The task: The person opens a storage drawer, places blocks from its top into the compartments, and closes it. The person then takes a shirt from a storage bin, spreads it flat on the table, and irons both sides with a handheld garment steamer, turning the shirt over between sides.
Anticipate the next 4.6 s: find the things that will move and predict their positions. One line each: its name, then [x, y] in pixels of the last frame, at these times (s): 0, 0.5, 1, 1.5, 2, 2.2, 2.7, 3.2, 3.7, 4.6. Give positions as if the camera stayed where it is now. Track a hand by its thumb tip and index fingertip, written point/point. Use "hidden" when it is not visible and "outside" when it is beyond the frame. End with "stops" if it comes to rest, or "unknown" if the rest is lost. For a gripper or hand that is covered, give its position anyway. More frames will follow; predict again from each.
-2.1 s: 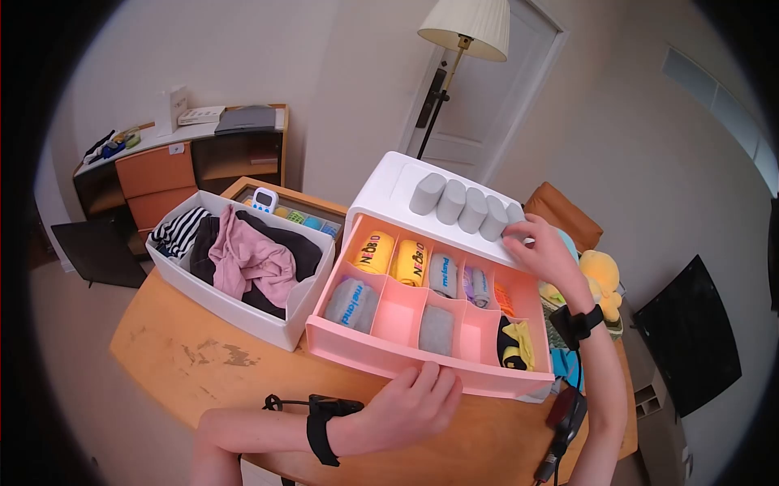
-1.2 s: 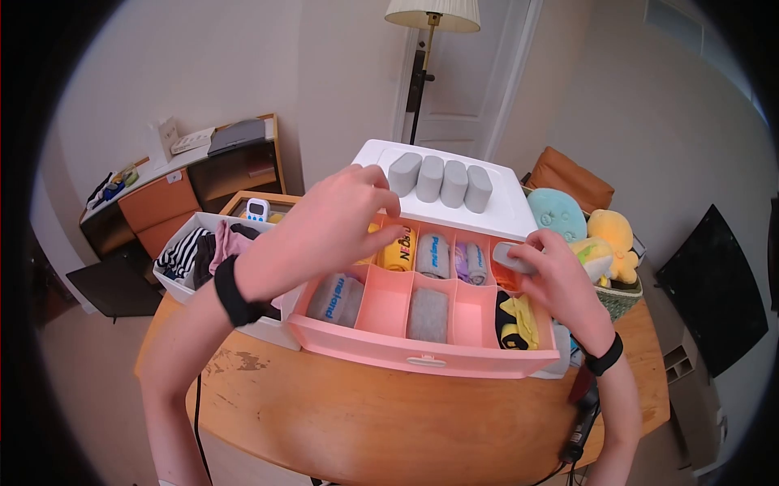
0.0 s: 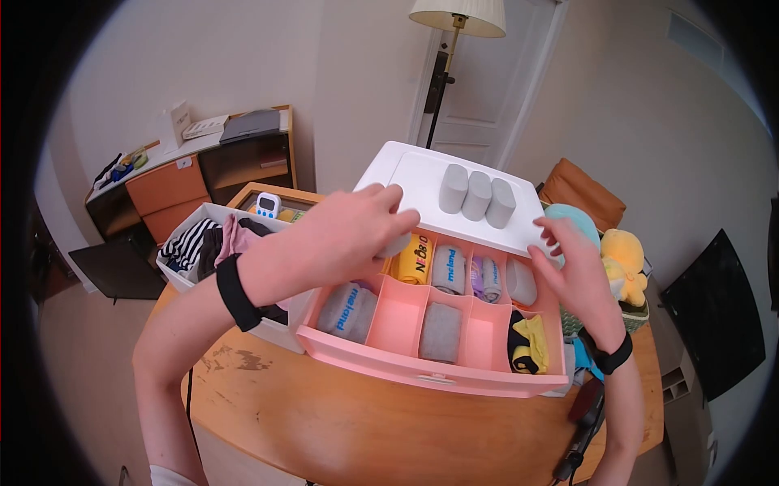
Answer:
gray rounded block: [396, 244] hidden hidden hidden hidden hidden [367, 239] stops
gray rounded block: [500, 203] [498, 203] [508, 203] [504, 233] [497, 271] [494, 272] [492, 269] [492, 269] [492, 269] hidden
gray rounded block: [453, 188] [453, 188] [453, 188] [457, 179] [459, 177] [460, 176] [458, 273] [447, 260] [434, 246] [420, 254]
gray rounded block: [477, 196] [477, 196] [477, 196] [477, 196] [477, 196] [477, 196] [477, 196] [477, 196] [474, 191] [459, 264]
left hand: [380, 252]/[397, 229] [371, 269]/[381, 260] [375, 254]/[385, 240] [454, 220]/[465, 179] [456, 197]/[463, 170] [445, 183]/[461, 155] [424, 272]/[440, 261] [421, 261]/[432, 250] [407, 276]/[416, 258] [418, 410]/[445, 395]
right hand: [534, 252]/[538, 226] [494, 227]/[495, 189] [510, 212]/[515, 192] [506, 282]/[495, 266] [501, 282]/[496, 261] [502, 281]/[495, 262] [484, 218]/[487, 187] [492, 201]/[497, 190] [464, 210]/[470, 192] [464, 287]/[458, 255]

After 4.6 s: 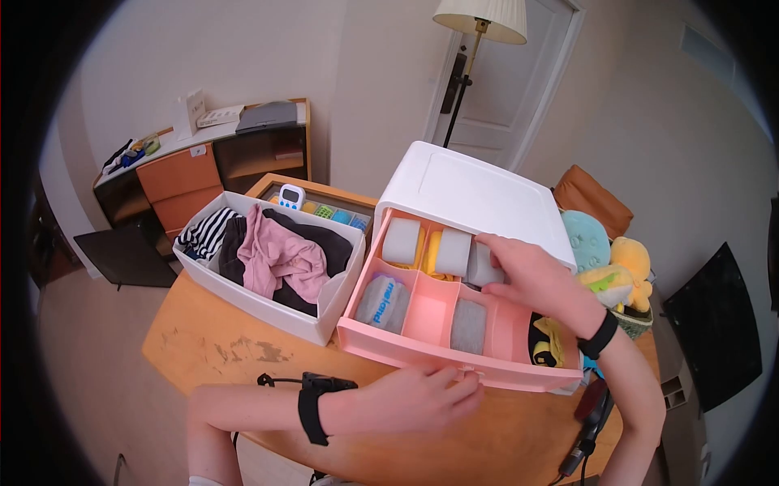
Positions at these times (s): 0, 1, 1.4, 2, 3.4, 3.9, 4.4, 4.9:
pink drawer with compartments: [460, 316] [477, 261] stops
pink sleeveless shirt with ice cream print: [282, 255] [282, 255] [298, 267] [452, 314] [464, 371] [476, 412] [450, 410] [434, 421]
left hand: [447, 401]/[475, 386] [470, 301]/[483, 266] [297, 269]/[291, 241] [436, 273]/[455, 228] [393, 370]/[412, 355] [391, 412]/[405, 408] [385, 375]/[419, 360] [381, 400]/[379, 379]
right hand: [492, 285]/[488, 255] [494, 342]/[503, 306] [473, 350]/[476, 322] [467, 341]/[484, 298] [466, 437]/[461, 425] [508, 464]/[492, 453] [481, 375]/[473, 353] [482, 430]/[475, 414]

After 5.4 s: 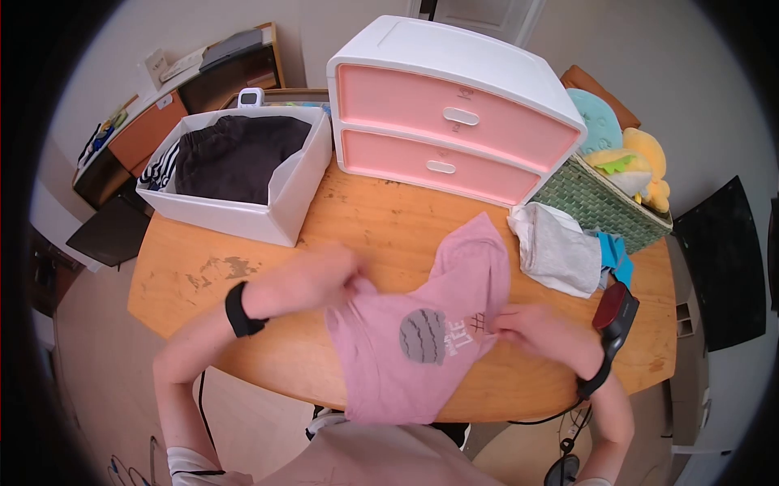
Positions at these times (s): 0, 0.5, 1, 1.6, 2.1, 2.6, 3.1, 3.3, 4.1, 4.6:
pink sleeveless shirt with ice cream print: [426, 330] [431, 297] [409, 313] [419, 315] [421, 308] [418, 308] [420, 287] [421, 286] [427, 297] [424, 313]
left hand: [353, 299]/[361, 292] [377, 281]/[385, 267] [358, 391]/[374, 381] [366, 261]/[372, 240] [369, 241]/[374, 231] [368, 379]/[389, 356] [359, 358]/[379, 341] [383, 364]/[406, 349] [377, 356]/[391, 341] [385, 398]/[393, 377]
right hand: [503, 336]/[498, 332] [527, 309]/[522, 288] [461, 257]/[466, 245] [471, 348]/[478, 329] [500, 420]/[503, 411] [481, 248]/[478, 224] [495, 229]/[500, 207] [493, 276]/[499, 257] [491, 287]/[492, 264] [504, 265]/[498, 244]

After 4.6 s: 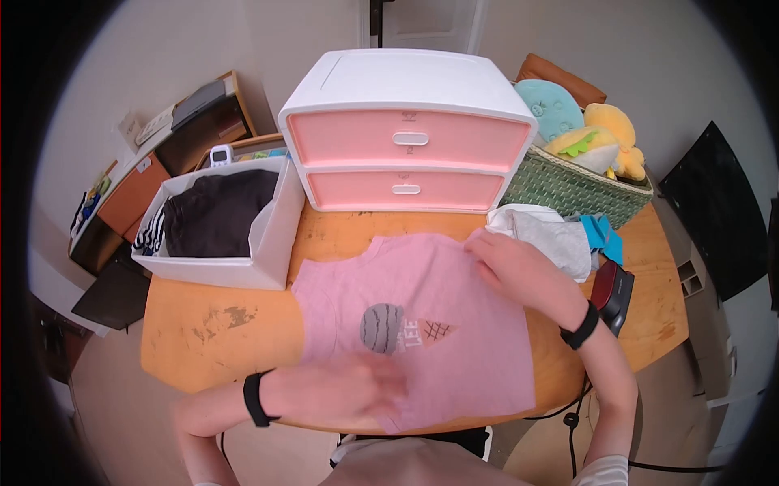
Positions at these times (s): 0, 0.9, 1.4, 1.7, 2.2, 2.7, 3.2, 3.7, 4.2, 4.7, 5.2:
gray and red handheld garment steamer: [612, 298] [612, 298] [612, 298] [610, 315] [627, 322] [393, 283] [494, 256] [406, 272] [416, 280] [493, 267] [444, 320]
left hand: [387, 416]/[393, 396] [337, 350]/[339, 289] [327, 357]/[331, 294] [311, 362]/[316, 298] [326, 357]/[323, 292] [325, 349]/[317, 295] [325, 344]/[311, 311] [321, 318]/[317, 296] stops
right hand: [480, 272]/[471, 253] [532, 279]/[531, 244] [575, 300]/[591, 274] [598, 352]/[609, 362] [612, 370]/[616, 361] [403, 335]/[403, 312] [488, 298]/[492, 286] [416, 330]/[414, 304] [427, 335]/[428, 313] [485, 308]/[489, 297] [453, 380]/[453, 350]

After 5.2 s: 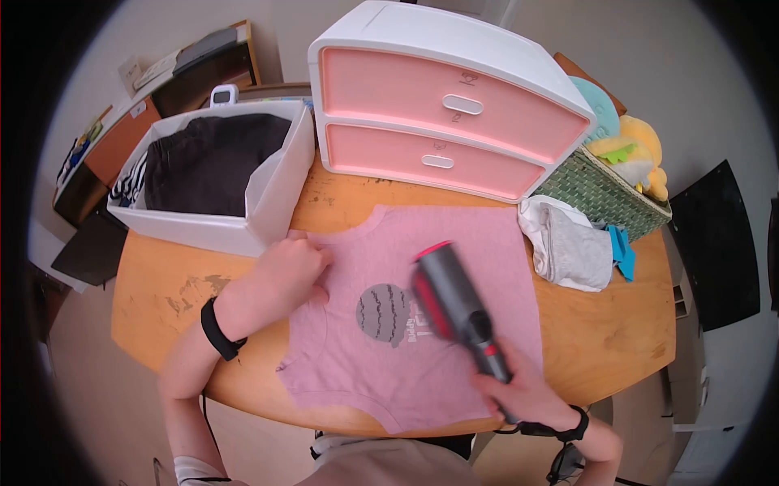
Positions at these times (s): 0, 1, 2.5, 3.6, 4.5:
gray and red handheld garment steamer: [465, 316] [557, 340] [574, 385] [441, 417] [513, 380]
right hand: [472, 384]/[472, 350] [541, 391]/[550, 367] [553, 428]/[562, 416] [463, 473]/[466, 438] [516, 445]/[518, 417]

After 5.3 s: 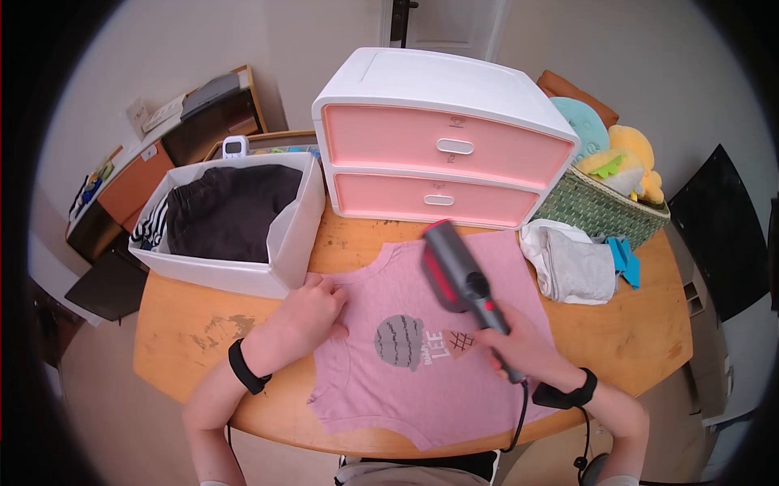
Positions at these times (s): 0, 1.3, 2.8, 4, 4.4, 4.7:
gray and red handheld garment steamer: [466, 284] [415, 298] [438, 352] [472, 401] [581, 378] [484, 419]
right hand: [475, 339]/[473, 318] [439, 353]/[437, 329] [464, 420]/[459, 382] [493, 460]/[491, 428] [567, 427]/[575, 408] [501, 478]/[503, 445]

